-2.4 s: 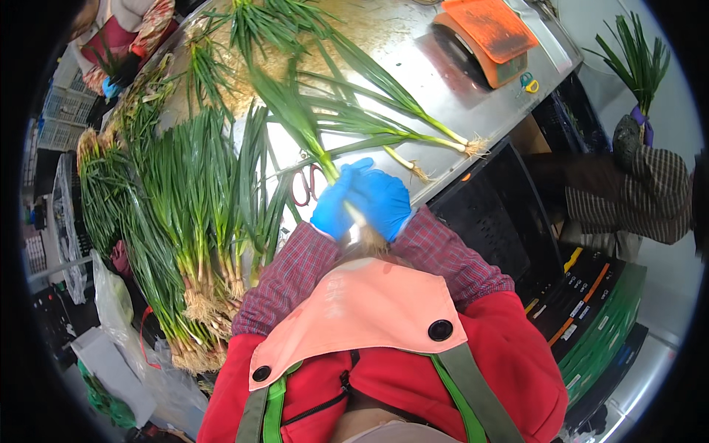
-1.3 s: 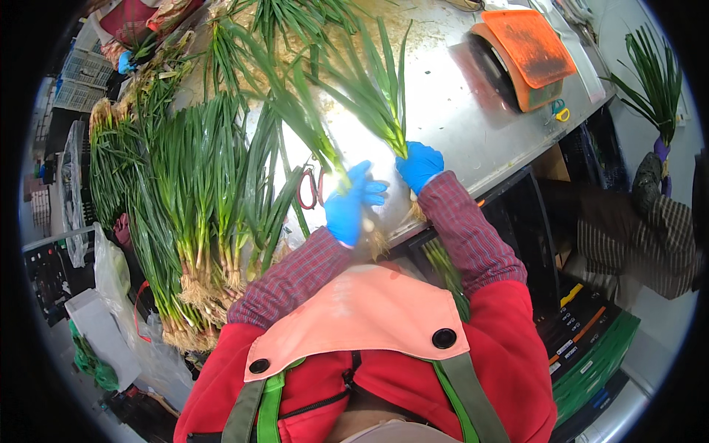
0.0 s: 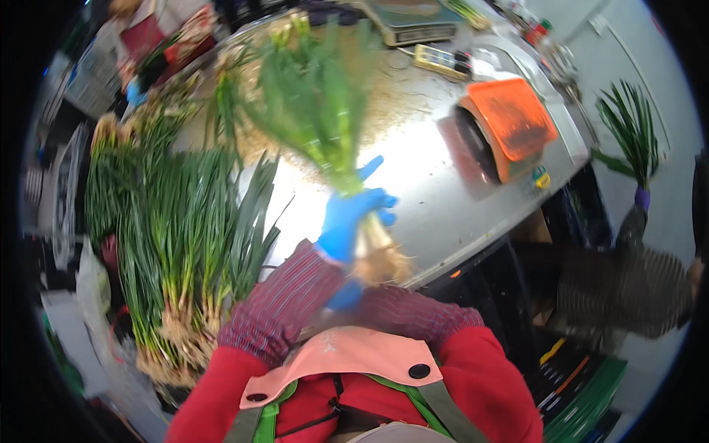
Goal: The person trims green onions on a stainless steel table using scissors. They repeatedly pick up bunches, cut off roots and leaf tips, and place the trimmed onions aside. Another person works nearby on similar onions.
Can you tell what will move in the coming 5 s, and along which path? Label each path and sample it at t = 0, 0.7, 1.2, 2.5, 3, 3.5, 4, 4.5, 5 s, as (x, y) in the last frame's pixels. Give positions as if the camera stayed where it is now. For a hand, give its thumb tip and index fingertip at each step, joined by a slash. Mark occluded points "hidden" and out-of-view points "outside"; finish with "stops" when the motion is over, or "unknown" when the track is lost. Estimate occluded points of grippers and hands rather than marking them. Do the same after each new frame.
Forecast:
small bunch of green onions: (330, 138) (409, 174) stops
single leafy green onion: hidden hidden (216, 282) (178, 277) (188, 276) (179, 262) (181, 260) (194, 288) (173, 269)
left hand: (381, 199)/(377, 170) (267, 250)/(282, 256) (221, 310)/(223, 312) (177, 295)/(192, 295) (189, 281)/(205, 269) (169, 258)/(184, 245) (189, 269)/(200, 263) (204, 299)/(212, 286) (180, 275)/(189, 264)
right hand: (307, 270)/(305, 255) (330, 274)/(325, 261) (278, 287)/(260, 271) (193, 291)/(203, 287) (211, 292)/(213, 284) (246, 347)/(250, 343) (201, 288)/(209, 260) (229, 234)/(233, 233) (225, 339)/(211, 308)

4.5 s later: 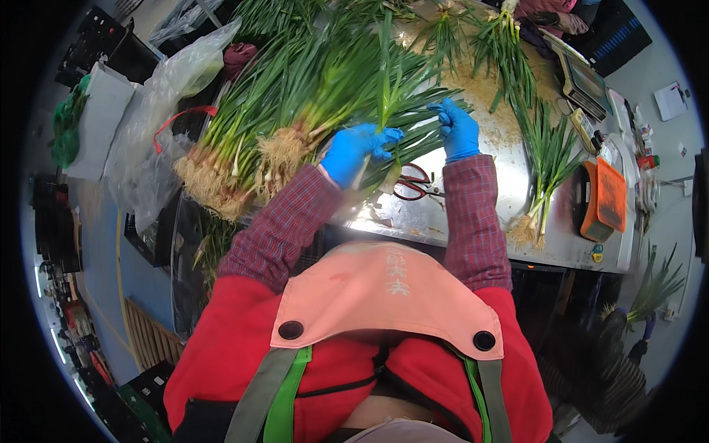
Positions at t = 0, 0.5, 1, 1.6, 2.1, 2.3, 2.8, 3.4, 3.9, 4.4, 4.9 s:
single leafy green onion: (382, 120) (369, 93) (351, 88) (370, 95) (367, 89) (396, 110) (392, 160) (395, 99) (551, 182) (547, 192) (547, 196)
left hand: (387, 135)/(399, 132) (374, 101)/(388, 101) (364, 92)/(375, 87) (371, 96)/(386, 94) (369, 102)/(384, 106) (400, 132)/(405, 136) (356, 197)/(376, 190) (416, 111)/(426, 112) (396, 159)/(398, 163) (382, 172)/(383, 182) (377, 176)/(378, 182)
right hand: (429, 112)/(424, 114) (365, 181)/(370, 148) (393, 165)/(387, 165) (376, 166)/(370, 168) (396, 161)/(415, 126) (404, 124)/(402, 110) (471, 107)/(473, 91) (400, 155)/(404, 139) (533, 187)/(531, 192) (533, 228)/(534, 214) (533, 233)/(536, 241)

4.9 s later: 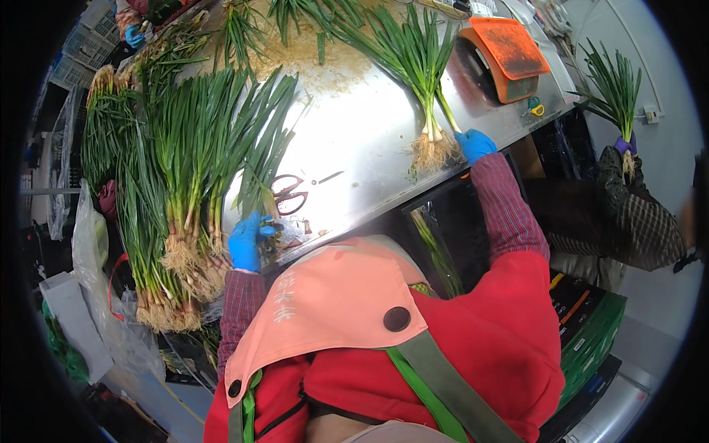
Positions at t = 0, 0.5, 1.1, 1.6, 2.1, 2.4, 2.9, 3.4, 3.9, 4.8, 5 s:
left hand: (255, 215)/(263, 216) (386, 122)/(400, 105) (421, 119)/(433, 112) (423, 118)/(434, 113) (424, 118)/(433, 112) (423, 119)/(435, 114) (423, 118)/(435, 114) (426, 122)/(437, 112) (417, 121)/(435, 107) (425, 127)/(430, 109) (424, 126)/(432, 111)
right hand: (450, 138)/(460, 141) (435, 150)/(443, 152) (472, 144)/(468, 139) (432, 150)/(439, 155) (424, 147)/(430, 147) (424, 147)/(427, 150) (416, 155)/(418, 153) (412, 163)/(415, 160) (414, 151)/(414, 160) (419, 147)/(429, 147) (422, 143)/(428, 148)

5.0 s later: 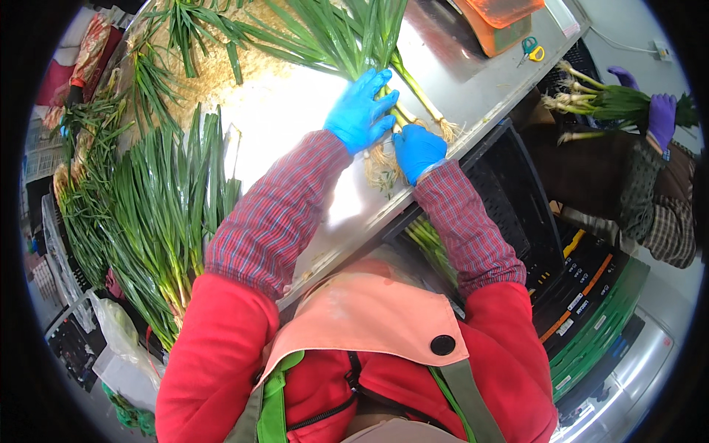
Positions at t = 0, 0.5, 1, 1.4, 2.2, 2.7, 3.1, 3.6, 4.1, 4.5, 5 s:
small bunch of green onions: (366, 64) (361, 62) (355, 74) (339, 87) stops
long thick green onion: hidden hidden hidden hidden (194, 241) (180, 263) (169, 279) (179, 296) (185, 282) (162, 278) (160, 298)
left hand: (390, 119)/(396, 95) (384, 112)/(389, 90) (380, 125)/(373, 111) (372, 195)/(362, 178) (224, 265)/(219, 268) (209, 292)/(180, 281) (209, 301)/(209, 288) (153, 305)/(167, 285) (155, 288)/(157, 268) (151, 298)/(159, 262) (146, 295)/(149, 278)
right hand: (395, 137)/(404, 140) (391, 196)/(395, 199) (467, 125)/(468, 128) (364, 207)/(366, 196) (250, 269)/(256, 259) (186, 263)/(195, 266) (178, 305)/(175, 292) (181, 303)/(189, 300) (204, 289)/(198, 266) (209, 279)/(194, 264) (223, 240)/(217, 245)

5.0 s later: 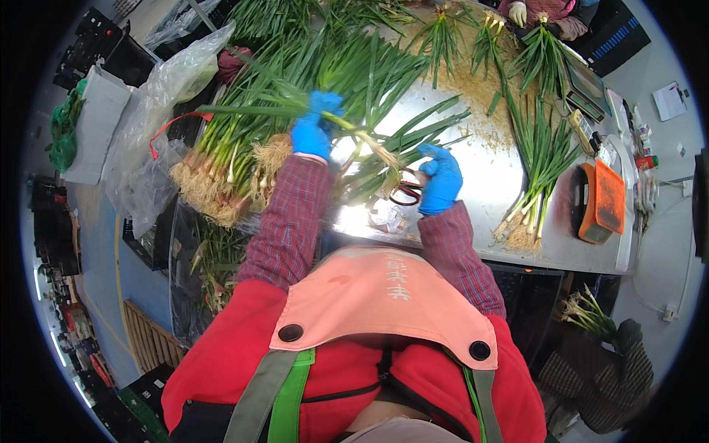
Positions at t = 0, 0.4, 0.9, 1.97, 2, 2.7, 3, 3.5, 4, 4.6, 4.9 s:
long thick green onion: (316, 111) (340, 101) (320, 99) (411, 123) (416, 126) (451, 137) (494, 145) (466, 124) (460, 126) (470, 143) (468, 143)
left hand: (317, 94)/(332, 93) (348, 87)/(359, 89) (331, 82)/(331, 83) (408, 148)/(412, 151) (408, 148)/(412, 151) (377, 123)/(394, 133) (362, 141)/(371, 153) (421, 164)/(435, 178) (418, 155)/(428, 165) (404, 156)/(417, 157) (408, 162)/(418, 151)
right hand: (432, 157)/(424, 153) (382, 156)/(406, 114) (425, 162)/(438, 139) (409, 127)/(400, 133) (409, 126)/(400, 134) (441, 130)/(430, 132) (492, 137)/(481, 134) (468, 117)/(452, 115) (440, 123)/(434, 122) (448, 140)/(441, 135) (446, 140)/(436, 135)

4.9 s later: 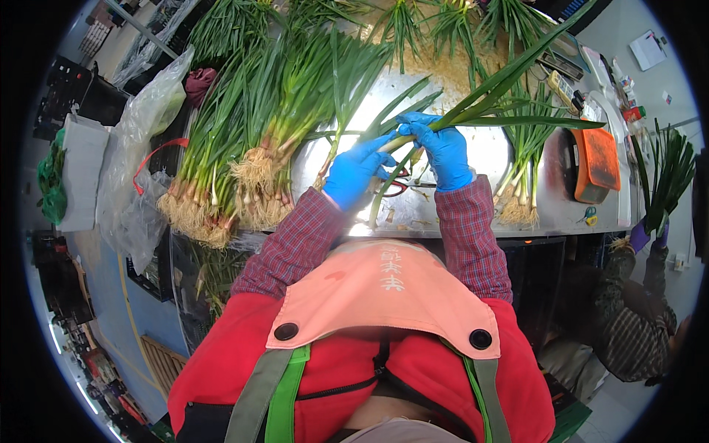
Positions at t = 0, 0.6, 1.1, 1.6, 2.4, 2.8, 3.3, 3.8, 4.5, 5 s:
long thick green onion: (441, 124) (442, 130) (454, 124) (432, 125) (407, 129) (408, 134) (296, 146) (499, 90) hidden hidden
slender green onion: (341, 124) (341, 124) (341, 124) (341, 124) (341, 124) (341, 124) (341, 124) (341, 124) (339, 120) (377, 129)
left hand: (382, 155)/(391, 141) (380, 155)/(391, 150) (363, 148)/(366, 130) (380, 161)/(393, 165) (380, 170)/(380, 153) (381, 193)/(385, 179) (287, 206)/(298, 209) (393, 190)/(384, 189) (336, 147)/(329, 143) (365, 166)/(371, 164)
right hand: (416, 125)/(406, 122) (417, 132)/(410, 127) (427, 121)/(419, 123) (406, 123)/(406, 128) (384, 129)/(385, 144) (438, 90)/(428, 82) (530, 91)/(515, 79) (461, 116)/(460, 101) (426, 131)/(418, 134) (374, 122)/(362, 117)

